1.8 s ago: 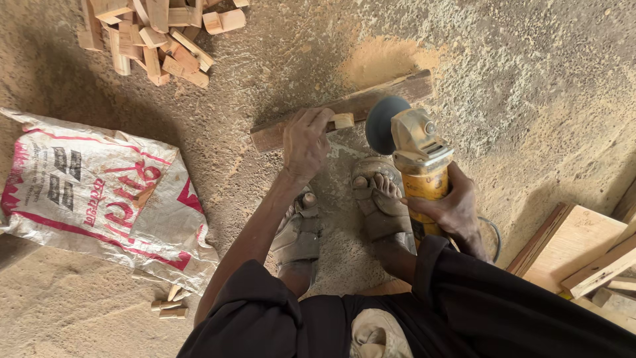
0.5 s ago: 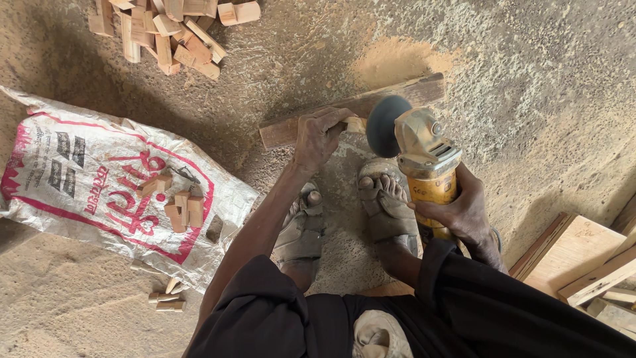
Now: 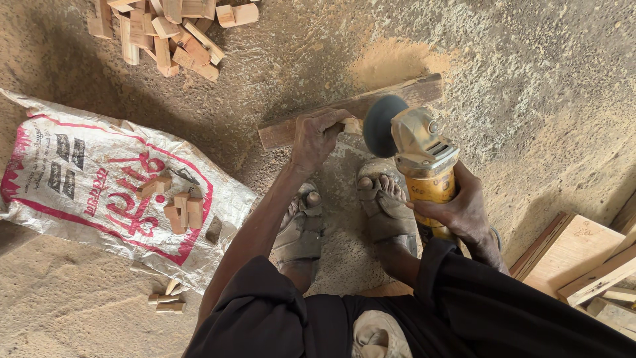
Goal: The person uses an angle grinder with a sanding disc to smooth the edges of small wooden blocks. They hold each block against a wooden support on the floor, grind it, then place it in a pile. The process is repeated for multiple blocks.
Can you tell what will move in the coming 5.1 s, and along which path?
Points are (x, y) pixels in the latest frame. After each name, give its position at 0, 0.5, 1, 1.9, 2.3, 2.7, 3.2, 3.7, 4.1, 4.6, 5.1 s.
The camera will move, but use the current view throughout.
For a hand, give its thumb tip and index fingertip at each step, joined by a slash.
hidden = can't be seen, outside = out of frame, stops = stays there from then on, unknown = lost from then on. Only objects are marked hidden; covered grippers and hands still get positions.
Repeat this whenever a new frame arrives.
yellow angle grinder: (425, 165) (437, 165) (425, 168) (426, 164) (429, 165) (425, 164) (427, 162) (428, 161) (424, 161) (426, 167) (408, 163)
left hand: (341, 122)/(349, 112) (348, 127)/(354, 109) (352, 132)/(360, 110) (352, 131)/(361, 111) (350, 129)/(356, 110) (350, 129)/(360, 115) (351, 131)/(359, 115) (350, 131)/(359, 117) (354, 136)/(361, 121) (339, 128)/(347, 110) (337, 128)/(341, 112)
right hand: (410, 205)/(425, 168) (421, 204)/(435, 170) (412, 211)/(424, 170) (411, 207)/(425, 166) (414, 206)/(427, 166) (413, 206)/(425, 167) (415, 204)/(427, 165) (416, 204)/(426, 163) (418, 205)/(426, 165) (408, 204)/(430, 170) (395, 199)/(416, 158)

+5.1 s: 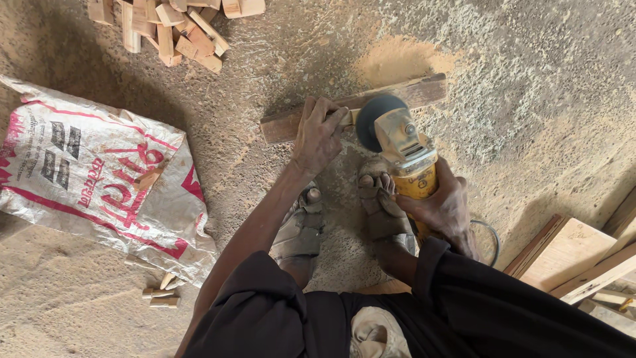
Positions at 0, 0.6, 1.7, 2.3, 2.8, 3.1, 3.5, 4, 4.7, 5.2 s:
yellow angle grinder: (411, 161) (416, 155) (410, 153) (401, 153) (420, 154) (420, 156) (431, 162) (428, 169) (438, 165) (441, 166)
small pale wooden block: (348, 118) (350, 118) (342, 120) (338, 123) (348, 120) (351, 119) (353, 112) (361, 119) (365, 126) (351, 116)
left hand: (340, 124)/(346, 108) (341, 125)/(345, 109) (340, 127)/(338, 89) (342, 127)/(339, 92) (345, 126)/(340, 91) (346, 121)/(345, 96) (336, 125)/(343, 101) (352, 119)/(364, 104) (357, 125)/(366, 108) (355, 124)/(352, 98)
right hand: (397, 197)/(420, 156) (402, 193)/(425, 159) (396, 188)/(420, 153) (393, 190)/(415, 151) (403, 189)/(427, 156) (404, 189)/(430, 156) (413, 199)/(433, 166) (421, 210)/(429, 172) (424, 204)/(437, 165) (423, 205)/(439, 171)

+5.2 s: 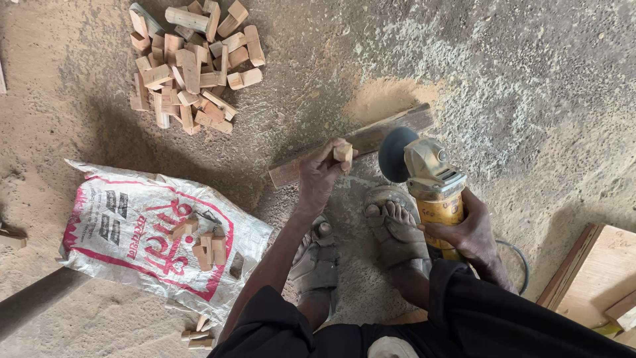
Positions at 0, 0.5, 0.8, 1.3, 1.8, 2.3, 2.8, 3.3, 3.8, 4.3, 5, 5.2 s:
yellow angle grinder: (435, 189) (431, 190) (424, 192) (438, 186) (431, 189) (417, 189) (427, 183) (429, 182) (424, 182) (433, 177) (439, 181) (434, 184)
small pale wooden block: (343, 155) (355, 162) (350, 157) (355, 166) (354, 159) (349, 152) (351, 149) (354, 153) (350, 152) (355, 151) (355, 146) (351, 144)
left hand: (348, 161)/(342, 140) (353, 168)/(349, 146) (353, 168)/(351, 143) (345, 162)/(354, 141) (345, 160)/(345, 140) (345, 161)/(348, 139) (343, 158)/(339, 139) (350, 161)/(348, 139) (349, 160)/(347, 137) (345, 160)/(344, 135) (337, 154)/(336, 136) (333, 149)/(334, 135)
right hand: (423, 228)/(435, 194) (420, 231)/(432, 194) (415, 233)/(427, 194) (424, 228)/(437, 193) (417, 233)/(431, 194) (406, 230)/(418, 190) (414, 222)/(429, 187) (416, 224)/(428, 184) (413, 224)/(424, 184) (421, 221)/(433, 184) (428, 223)/(438, 187) (426, 226)/(433, 189)

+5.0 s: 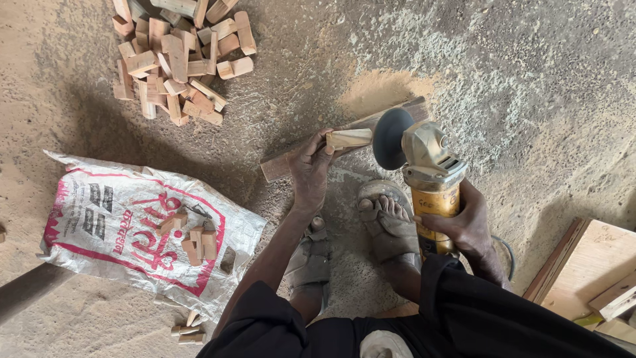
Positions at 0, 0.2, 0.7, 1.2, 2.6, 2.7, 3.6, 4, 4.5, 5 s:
yellow angle grinder: (433, 176) (429, 179) (425, 180) (425, 180) (427, 181) (427, 180) (429, 179) (431, 179) (425, 185) (408, 182)
left hand: (331, 147)/(330, 129) (327, 142)/(327, 128) (329, 142)/(337, 133) (330, 145)/(337, 135) (326, 142)/(344, 156) (325, 142)/(343, 156) (329, 144)/(343, 158) (328, 146)/(342, 157) (332, 149)/(332, 135) (333, 162)/(338, 142)
right hand: (421, 218)/(432, 182) (419, 221)/(427, 184) (414, 222)/(423, 184) (412, 223)/(423, 182) (414, 224)/(425, 183) (414, 223)/(425, 185) (417, 221)/(428, 183) (416, 221)/(430, 184) (411, 223)/(425, 192) (399, 218)/(417, 186)

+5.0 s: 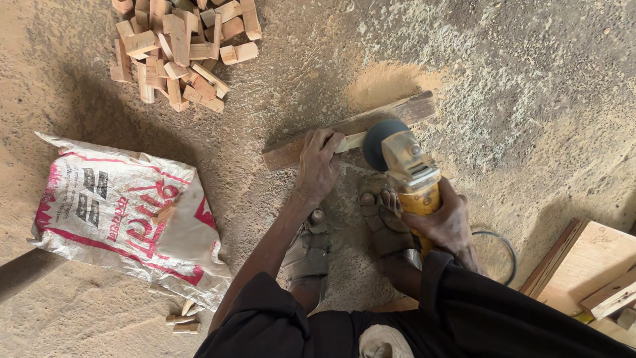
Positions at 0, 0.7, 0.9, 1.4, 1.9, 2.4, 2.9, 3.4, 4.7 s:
yellow angle grinder: (412, 178) (403, 174) (410, 168) (425, 175) (431, 189) (428, 198) (438, 196) (443, 193) (450, 190)
small pale wooden block: (349, 142) (344, 145) (347, 143) (353, 140) (349, 143) (236, 97) (229, 95) (133, 37) (147, 24)
left hand: (337, 155)/(343, 135) (332, 156)/(341, 135) (335, 156)/(343, 135) (339, 154)/(339, 133) (333, 152)/(335, 135) (221, 112)/(222, 101) (222, 114)/(212, 102) (129, 60)/(136, 55) (123, 258)/(115, 251)
right hand: (402, 213)/(421, 182) (393, 207)/(413, 171) (402, 199)/(421, 168) (411, 213)/(433, 186) (411, 224)/(433, 203) (415, 221)/(437, 200) (417, 224)/(440, 202) (421, 225)/(444, 202) (431, 218)/(450, 190)

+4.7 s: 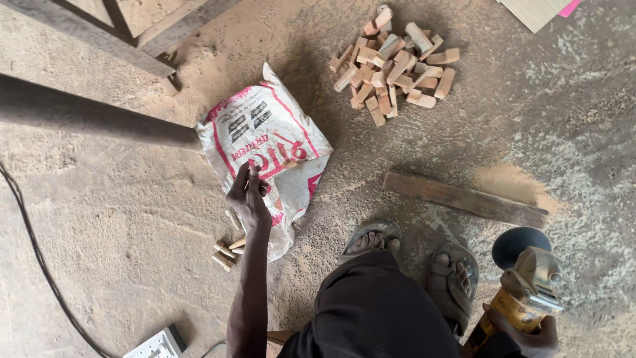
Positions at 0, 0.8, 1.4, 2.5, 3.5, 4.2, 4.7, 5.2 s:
yellow angle grinder: (524, 297) (526, 295) (525, 295) (518, 270) (505, 252) (513, 251) (511, 247) (506, 246)
small reddish wooden block: hidden hidden (280, 153) (471, 203) (464, 202) stops
left hand: (256, 171)/(253, 163) (296, 197)/(286, 177) (287, 151)/(282, 155) (455, 205)/(469, 192) (447, 206)/(465, 193) stops
right hand: (493, 310)/(522, 299) (469, 300)/(498, 287) (468, 302)/(496, 287) (493, 290)/(523, 281) (482, 277)/(513, 259) (487, 275)/(518, 260) (487, 273)/(518, 255) (484, 270)/(515, 254)

